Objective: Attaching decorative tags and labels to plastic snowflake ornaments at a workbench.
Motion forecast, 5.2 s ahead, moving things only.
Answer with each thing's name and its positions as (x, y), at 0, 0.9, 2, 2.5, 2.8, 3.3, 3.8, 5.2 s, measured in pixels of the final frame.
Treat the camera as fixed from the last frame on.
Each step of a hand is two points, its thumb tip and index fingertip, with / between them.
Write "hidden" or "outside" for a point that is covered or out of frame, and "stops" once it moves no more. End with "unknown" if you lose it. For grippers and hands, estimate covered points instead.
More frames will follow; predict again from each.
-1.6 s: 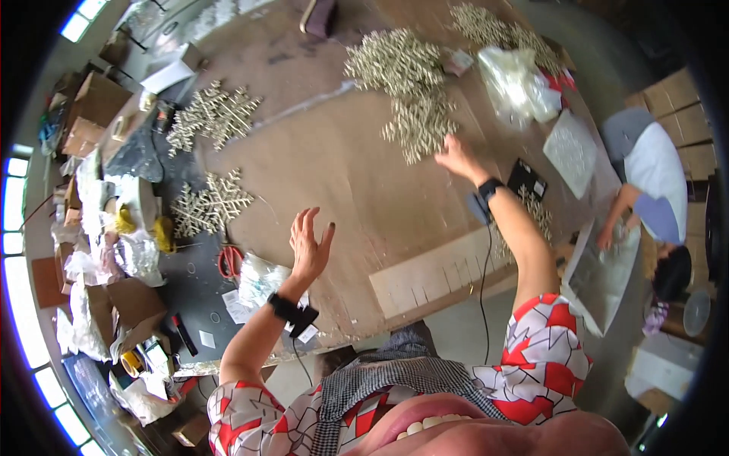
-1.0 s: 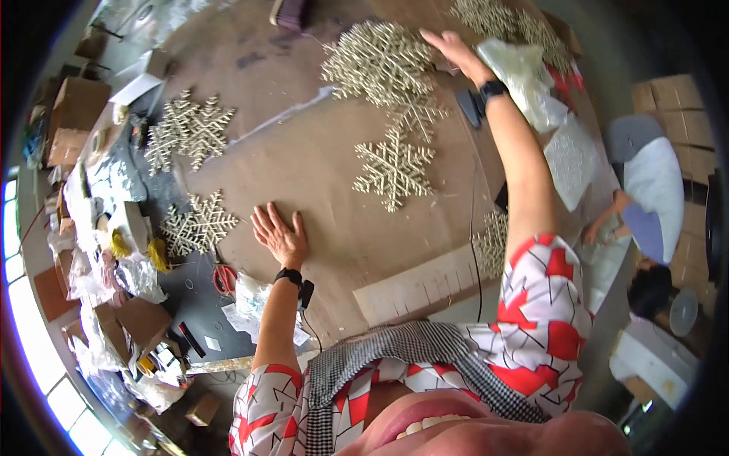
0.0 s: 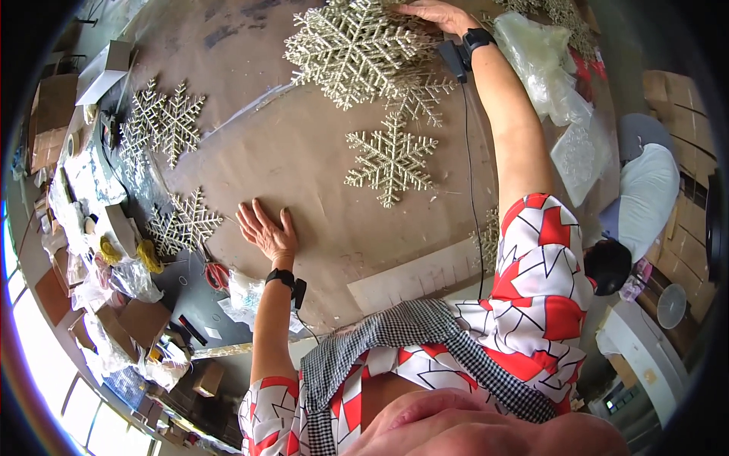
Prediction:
stack of gold snowflake ornaments: (357, 50) (315, 85) (358, 250) (354, 277) (363, 275) stops
gold snowflake ornament: (419, 97) (419, 97) (419, 97) (419, 97) (419, 97) (428, 117) (431, 123) (426, 255)
right hand: (399, 7)/(397, 20) (357, 58)/(356, 51) (397, 270)/(398, 243) (424, 225)/(428, 206) (404, 91)/(425, 59) (409, 113)/(432, 83) (416, 128)/(437, 85) (422, 207)/(412, 180)

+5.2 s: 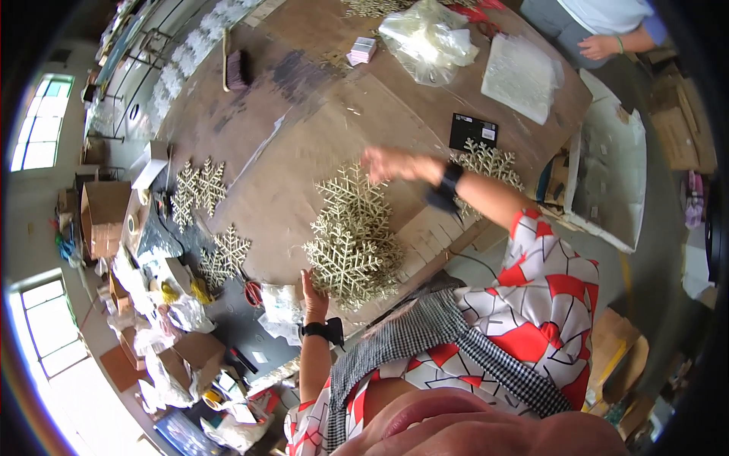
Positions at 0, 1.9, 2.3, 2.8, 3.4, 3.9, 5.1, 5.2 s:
gold snowflake ornament: (352, 199) (349, 158) (356, 125) (337, 233) hidden hidden hidden hidden
gold snowflake ornament: (353, 194) (349, 164) (355, 125) (335, 236) hidden hidden (352, 292) (352, 292)
red gift tag with white barcode back: hidden hidden hidden hidden (313, 317) (315, 308) (328, 323) (326, 325)
left hand: (300, 274)/(315, 267) (318, 269)/(316, 259) (315, 261)/(311, 249) (298, 259)/(304, 240) (319, 321)/(304, 316) (326, 314)/(309, 309) (318, 324)/(320, 321) (317, 326)/(320, 321)
right hand: (372, 181)/(362, 167) (364, 142)/(373, 122) (368, 108)/(385, 87) (356, 208)/(359, 186) (343, 320)/(342, 314) (300, 290)/(303, 283) (332, 324)/(328, 319) (333, 332)/(326, 327)

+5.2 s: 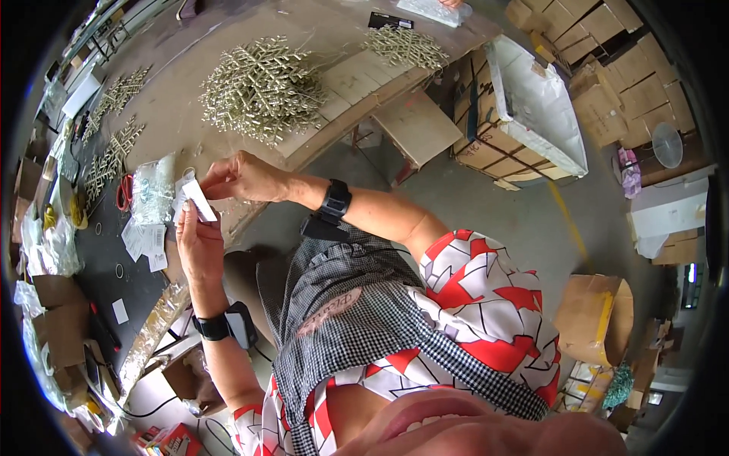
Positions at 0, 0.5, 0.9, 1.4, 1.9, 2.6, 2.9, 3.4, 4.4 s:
red gift tag with white barcode back: (199, 199) (185, 210) (178, 214) (178, 214) (179, 210) (200, 205) (201, 209) (207, 205) (247, 178)
left hand: (187, 208)/(192, 197) (176, 220)/(183, 204) (172, 223)/(181, 214) (170, 225)/(181, 210) (176, 231)/(177, 224) (199, 225)/(192, 202) (203, 227)/(190, 204) (203, 225)/(200, 206) (253, 182)/(246, 157)
right hand: (206, 204)/(198, 199) (200, 218)/(190, 207) (201, 229)/(193, 221) (196, 223)/(195, 216) (216, 186)/(214, 188) (213, 186)/(221, 191) (209, 184)/(216, 188) (220, 175)/(225, 173) (251, 172)/(260, 168)

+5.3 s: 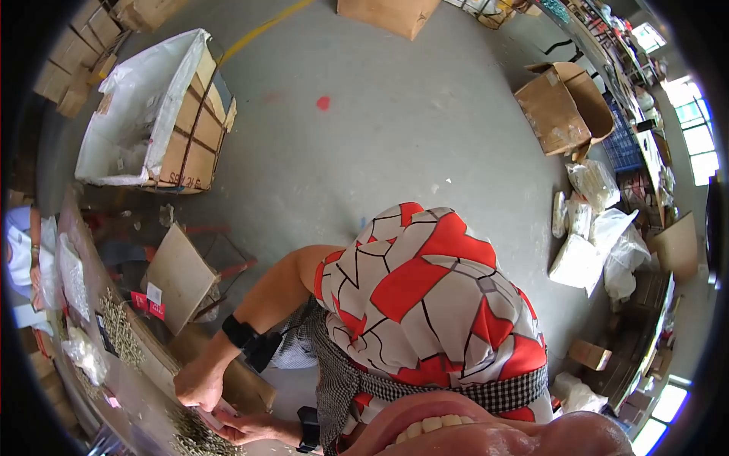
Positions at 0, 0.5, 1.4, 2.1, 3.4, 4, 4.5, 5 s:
gold snowflake ornament: (193, 427) (193, 427) (193, 427) (193, 427) (193, 427) (214, 452) (215, 442) (211, 442)
red gift tag with white barcode back: (216, 415) (209, 406) outside outside (238, 408) (248, 408) (260, 406) (264, 404)
thin plastic tag fastener: hidden hidden outside outside (219, 412) (228, 413) (240, 411) (246, 409)
left hand: (209, 397)/(197, 396) (200, 389)/(185, 390) outside/(263, 455) outside outside outside outside outside
right hand: (205, 413)/(200, 404) (197, 399)/(194, 394) outside outside (221, 409)/(230, 405) (232, 410)/(238, 410) (243, 409)/(251, 408) (249, 407)/(256, 404)

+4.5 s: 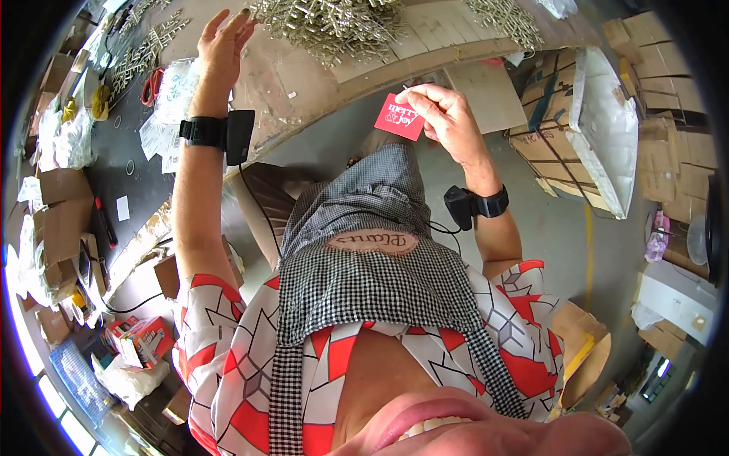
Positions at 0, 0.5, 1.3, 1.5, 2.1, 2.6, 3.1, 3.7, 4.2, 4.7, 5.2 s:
gold snowflake ornament: (317, 9) (317, 5) (317, 10) (318, 10) (320, 12) (325, 15) (337, 15) (346, 14) (340, 6) (326, 14) (320, 17)
red gift tag with white barcode back: (401, 117) (398, 123) (385, 130) (387, 132) (391, 132) (361, 120) (333, 86) (328, 80) (327, 72) (355, 80) (365, 79)
thin plastic tag fastener: (406, 89) (401, 97) (376, 105) (378, 107) (382, 107) (347, 96) (324, 63) (319, 55) (317, 49) (339, 54) (350, 47)
left hand: (240, 17)/(231, 11) (244, 9)/(247, 5) (324, 41)/(334, 40) (325, 41)/(334, 40) (332, 33)/(338, 38) (303, 58)/(311, 57) (305, 65)/(307, 70) (313, 62)/(315, 60) (310, 54)/(312, 52) (321, 60)/(322, 53) (308, 37)/(320, 39)
right hand: (412, 97)/(400, 103) (408, 104)/(398, 111) (391, 104)/(384, 107) (392, 107)/(385, 109) (395, 109)/(388, 113) (361, 97)/(354, 98) (328, 65)/(329, 66) (323, 56)/(330, 59) (326, 54)/(325, 53) (354, 47)/(345, 58) (377, 38)/(357, 44)

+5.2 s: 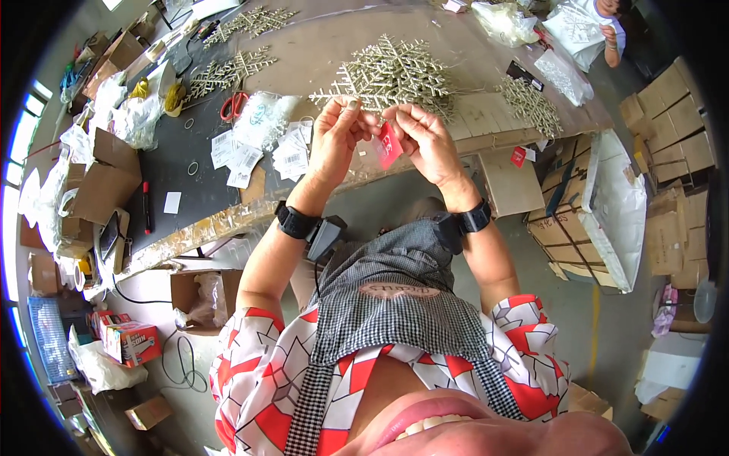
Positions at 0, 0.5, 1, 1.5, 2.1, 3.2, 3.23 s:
gold snowflake ornament: (362, 89) (379, 90) (392, 92) (389, 91) stops
thin plastic tag fastener: (380, 117) (382, 124) (381, 125) (381, 127) (383, 126) (399, 126) (401, 126)
left hand: (351, 103)/(359, 107) (370, 115)/(377, 114) (376, 127)/(378, 109) (379, 128)/(374, 100) (378, 129)/(376, 97) (396, 128)/(393, 94) (399, 127)/(397, 93)
right hand: (402, 113)/(387, 115) (406, 128)/(391, 121) (393, 128)/(385, 124) (389, 128)/(382, 124) (395, 128)/(387, 123) (404, 127)/(397, 129) (407, 127)/(400, 128)

